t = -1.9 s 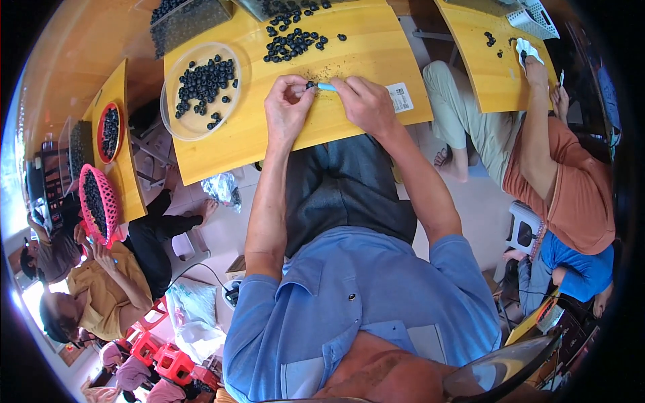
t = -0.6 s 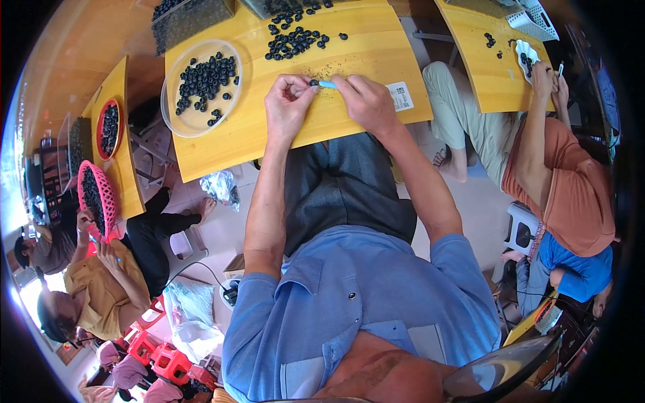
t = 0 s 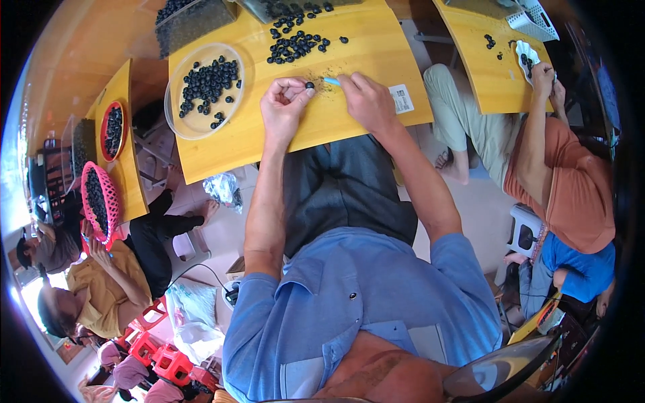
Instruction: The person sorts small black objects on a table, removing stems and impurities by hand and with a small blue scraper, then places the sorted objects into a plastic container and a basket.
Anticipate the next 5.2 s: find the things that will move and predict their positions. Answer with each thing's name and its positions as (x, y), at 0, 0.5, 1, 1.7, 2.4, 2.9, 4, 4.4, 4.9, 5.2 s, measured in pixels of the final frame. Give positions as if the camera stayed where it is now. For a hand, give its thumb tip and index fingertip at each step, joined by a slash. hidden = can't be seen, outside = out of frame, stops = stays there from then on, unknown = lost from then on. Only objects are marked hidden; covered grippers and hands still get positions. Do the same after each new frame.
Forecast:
small black bead: hidden hidden (293, 58) (313, 84) (318, 86) (277, 84) hidden hidden hidden hidden
small black bead: hidden hidden hidden hidden hidden hidden (294, 67) (294, 73) (317, 84) (318, 85)
left hand: (310, 91)/(300, 85) (238, 80)/(230, 68) (300, 63)/(292, 55) (315, 89)/(310, 81) (320, 90)/(309, 76) (274, 90)/(269, 82) (299, 70)/(296, 62) (301, 75)/(298, 67) (319, 88)/(311, 77) (320, 90)/(312, 77)

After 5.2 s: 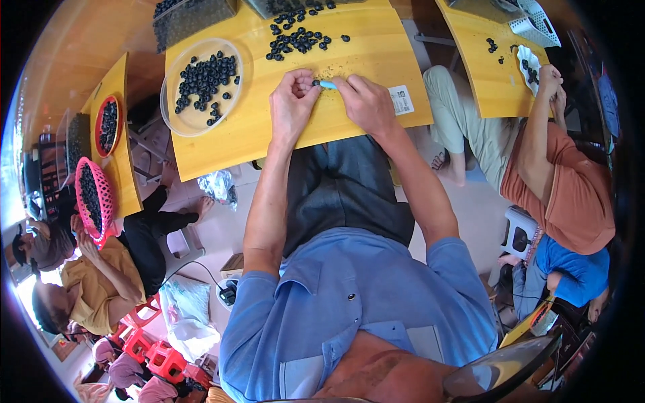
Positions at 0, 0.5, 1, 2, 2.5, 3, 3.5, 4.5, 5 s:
small black bead: hidden hidden hidden (286, 70) (310, 82) (315, 84) (307, 82) hidden hidden
small black bead: hidden hidden hidden hidden hidden hidden hidden (272, 56) (304, 80)
left hand: (319, 87)/(310, 74) (315, 85)/(305, 73) (213, 82)/(206, 74) (293, 71)/(286, 66) (314, 86)/(306, 76) (317, 90)/(310, 74) (310, 88)/(303, 75) (274, 61)/(267, 58) (307, 84)/(305, 75)

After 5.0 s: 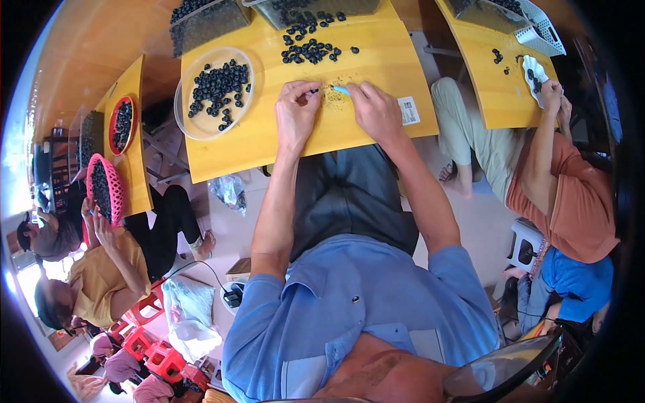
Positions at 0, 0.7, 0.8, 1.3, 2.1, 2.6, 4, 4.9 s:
small black bead: hidden hidden hidden hidden hidden (288, 65) (319, 87) (326, 91)
left hand: (317, 94)/(316, 85) (327, 99)/(320, 84) (327, 99)/(320, 84) (328, 100)/(319, 84) (260, 74)/(257, 61) (291, 69)/(285, 62) (322, 91)/(316, 80) (329, 97)/(322, 80)

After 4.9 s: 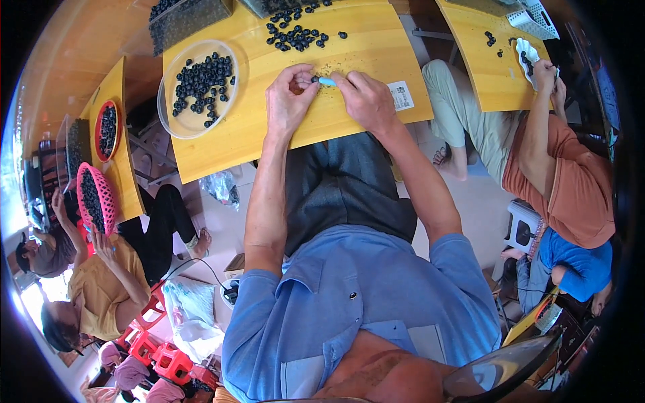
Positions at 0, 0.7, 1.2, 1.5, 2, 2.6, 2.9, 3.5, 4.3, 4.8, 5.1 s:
small blue scraper: (328, 82) (330, 75) (330, 77) (329, 76) (335, 76) (337, 75) (335, 77) (341, 76) stops
small black bead: (314, 79) (232, 77) hidden hidden hidden hidden hidden hidden hidden hidden hidden
pile of black beads: (296, 35) (296, 35) (300, 34) (306, 35) (307, 36) (322, 40) (306, 36) (283, 39) (309, 52) (294, 60) (294, 60)
left hand: (317, 84)/(310, 67) (238, 82)/(231, 75) (295, 39)/(284, 20) (309, 32)/(295, 12) (309, 35)/(298, 16) (329, 24)/(320, 14) (333, 29)/(327, 16) (332, 43)/(329, 28) (326, 53)/(316, 33) (290, 59)/(273, 45) (265, 79)/(267, 66)
right hand: (343, 88)/(336, 77) (348, 84)/(341, 72) (347, 85)/(340, 74) (347, 83)/(340, 73) (350, 83)/(344, 72) (351, 82)/(346, 71) (348, 84)/(345, 72) (353, 80)/(349, 69) (357, 75)/(352, 64) (352, 78)/(348, 69) (351, 76)/(347, 68)

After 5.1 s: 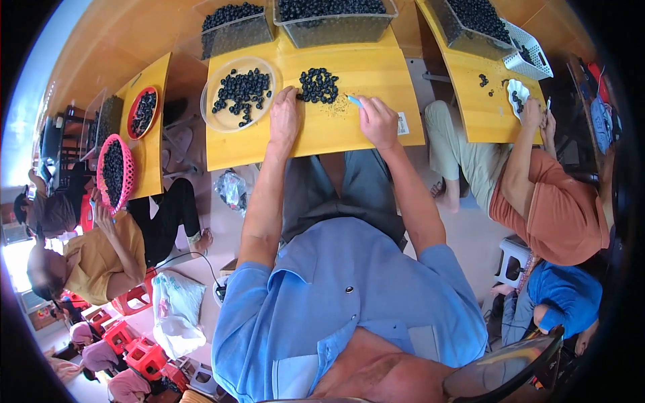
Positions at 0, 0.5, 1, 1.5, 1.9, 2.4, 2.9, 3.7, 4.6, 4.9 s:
small blue scraper: (355, 101) (355, 103) (344, 111) (340, 117) (338, 118) (341, 113) (343, 111) (342, 111) (337, 118) (337, 117)
small black bead: (299, 97) (315, 108) (324, 112) (326, 114) (327, 116) (326, 115) hidden hidden hidden hidden
small black bead: hidden hidden hidden hidden hidden hidden (304, 102) (300, 101) (326, 114) (327, 115)
left hand: (294, 99)/(297, 88) (319, 111)/(311, 105) (329, 116)/(323, 110) (328, 118)/(323, 111) (329, 119)/(323, 108) (329, 119)/(321, 106) (294, 105)/(290, 97) (304, 104)/(297, 98) (328, 118)/(324, 110) (329, 118)/(324, 106)
right hand: (363, 106)/(360, 98) (359, 109)/(356, 101) (355, 119)/(349, 107) (353, 123)/(347, 112) (352, 126)/(346, 114) (354, 124)/(347, 111) (356, 121)/(350, 109) (357, 120)/(350, 109) (352, 126)/(345, 114) (352, 125)/(345, 113)

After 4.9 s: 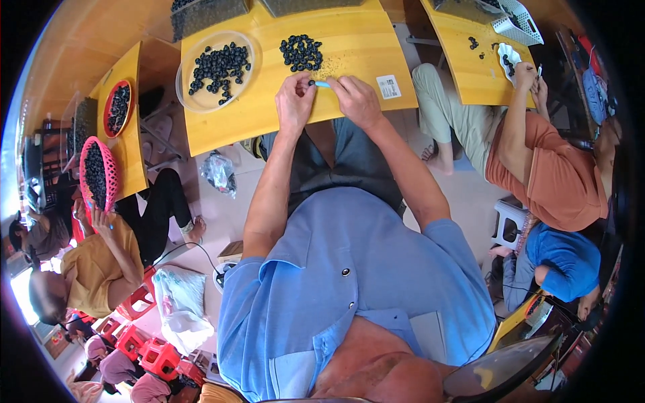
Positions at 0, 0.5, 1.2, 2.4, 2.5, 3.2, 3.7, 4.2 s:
small black bead: hidden hidden (290, 69) (307, 80) (306, 80) (311, 82) (313, 82) (305, 79)
left hand: (314, 85)/(307, 74) (300, 82)/(295, 76) (293, 71)/(285, 66) (309, 83)/(307, 76) (309, 83)/(307, 76) (313, 84)/(306, 71) (315, 86)/(307, 72) (307, 83)/(298, 73)

